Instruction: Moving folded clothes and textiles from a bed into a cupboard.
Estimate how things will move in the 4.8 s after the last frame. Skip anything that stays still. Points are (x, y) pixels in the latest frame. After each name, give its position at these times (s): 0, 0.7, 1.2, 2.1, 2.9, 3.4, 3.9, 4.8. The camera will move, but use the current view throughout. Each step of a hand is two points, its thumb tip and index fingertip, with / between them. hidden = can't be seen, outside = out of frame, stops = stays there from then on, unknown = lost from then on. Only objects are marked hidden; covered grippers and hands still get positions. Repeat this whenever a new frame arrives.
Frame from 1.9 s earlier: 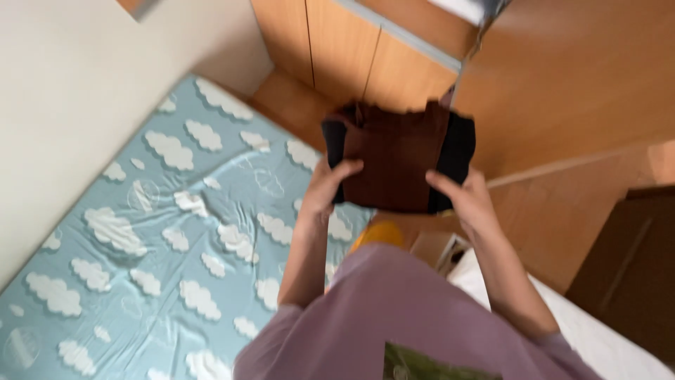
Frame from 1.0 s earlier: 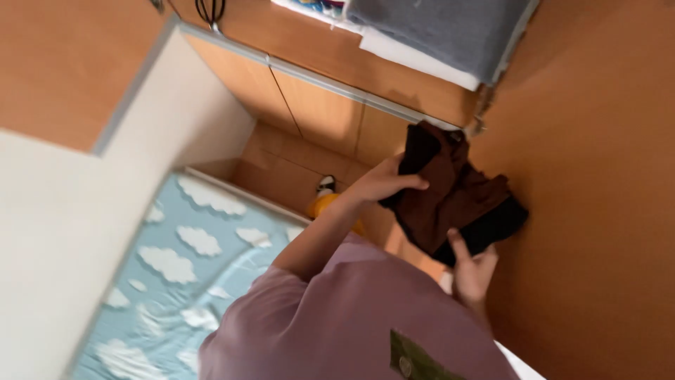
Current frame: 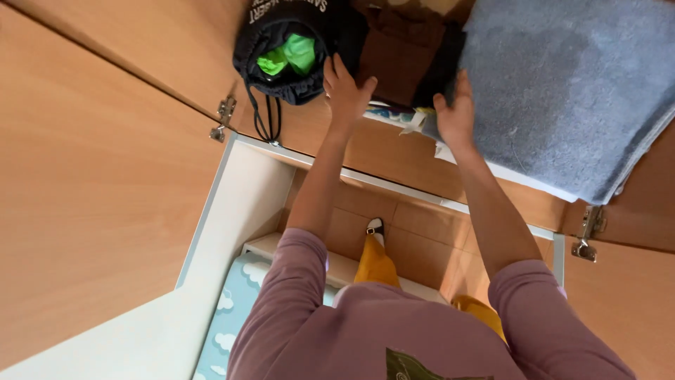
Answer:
folded brown and black clothes: (406, 58) (382, 72) stops
wooden cupboard door: (622, 306) (622, 306) outside outside (569, 181) (554, 144) (431, 177) (431, 177)
wooden cupboard door: (95, 190) (95, 190) (95, 190) (95, 190) (95, 190) (95, 190) (95, 190) (164, 176)
left hand: (380, 92)/(346, 64) (623, 363)/(622, 330) outside outside (387, 250)/(379, 233) (409, 163)/(403, 138) (276, 214)/(259, 207) (41, 339)/(28, 336)
right hand: (434, 101)/(451, 77) outside outside outside (417, 304)/(408, 276) (421, 217)/(415, 191) (315, 210)/(310, 199) (139, 323)/(121, 316)

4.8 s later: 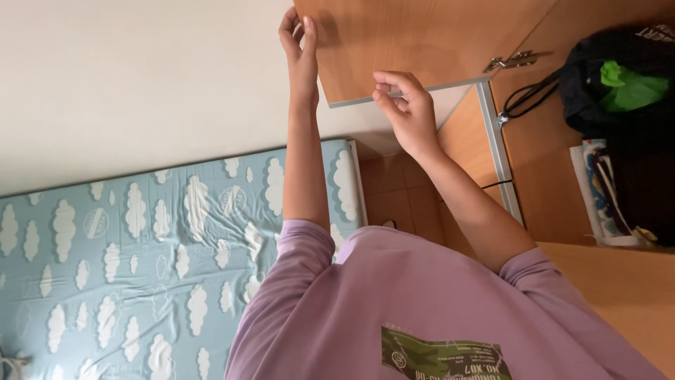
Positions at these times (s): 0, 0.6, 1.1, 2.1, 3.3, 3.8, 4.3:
wooden cupboard door: (411, 42) outside outside (604, 74) outside (578, 252) hidden
left hand: (313, 21)/(296, 9) (320, 25)/(300, 21) (327, 17)/(301, 20) (464, 216)/(464, 188) (618, 259)/(657, 205) (430, 305)/(416, 286) outside
right hand: (377, 93)/(377, 75) (366, 68)/(367, 52) (364, 52)/(365, 30) (448, 207)/(506, 184) (624, 240)/(633, 232) (426, 276)/(418, 266) outside

